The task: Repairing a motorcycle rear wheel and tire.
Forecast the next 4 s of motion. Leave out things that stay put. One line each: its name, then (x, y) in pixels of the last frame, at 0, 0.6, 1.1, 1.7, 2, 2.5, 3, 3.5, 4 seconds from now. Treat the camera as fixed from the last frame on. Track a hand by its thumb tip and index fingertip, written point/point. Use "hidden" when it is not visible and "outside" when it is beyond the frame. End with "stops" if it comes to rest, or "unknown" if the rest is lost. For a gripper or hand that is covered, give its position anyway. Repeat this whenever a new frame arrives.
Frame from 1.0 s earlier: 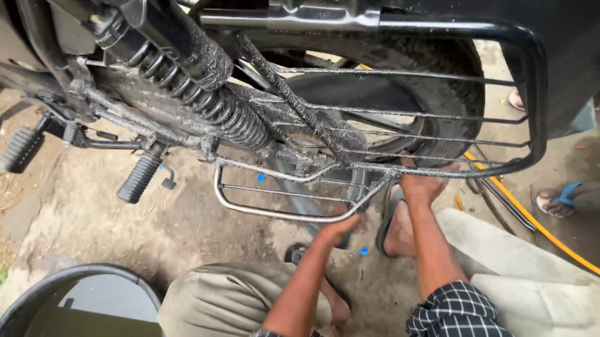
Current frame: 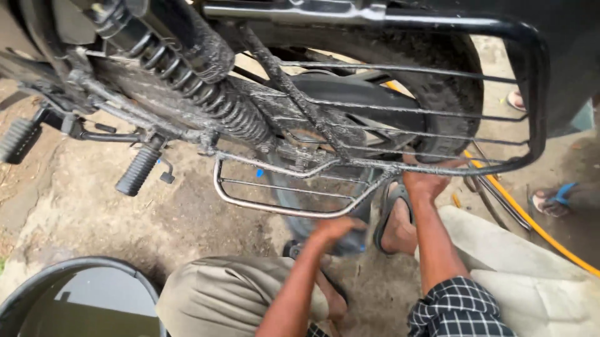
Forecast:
black rubber inner tube: (319, 201) (305, 176) (321, 174) (302, 195) (303, 197) (290, 193) (295, 198) stops
left hand: (365, 223)/(355, 211) (368, 179)/(350, 180) (382, 214)/(375, 205) (349, 201)/(340, 186) (397, 180)/(395, 162) (364, 181)/(361, 166) (354, 190)/(352, 173) (364, 193)/(357, 175) (368, 184)/(364, 167)
right hand: (407, 150)/(472, 158) (401, 152)/(467, 151) (399, 162)/(458, 167) (398, 169)/(432, 161) (393, 186)/(401, 184) (351, 180)/(348, 168) (389, 181)/(385, 171) (375, 191)/(369, 170) (379, 180)/(378, 169)

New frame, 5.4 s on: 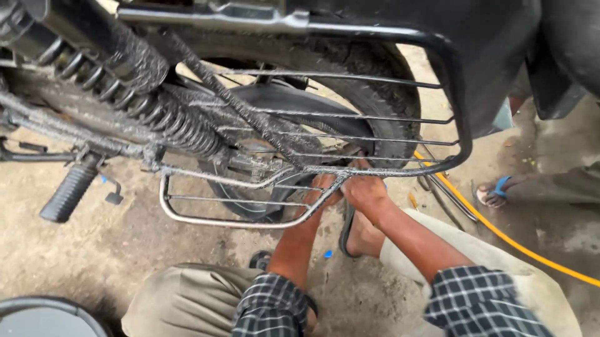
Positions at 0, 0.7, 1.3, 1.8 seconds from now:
black rubber inner tube: (272, 173) (268, 150) (273, 158) (278, 155)
left hand: (340, 178)/(340, 166) (326, 133)/(313, 128) (342, 141)/(333, 138) (341, 146)/(339, 143)
right hand: (349, 186)/(348, 178) (383, 152)/(398, 110) (391, 160)/(405, 113) (391, 162)/(409, 111)

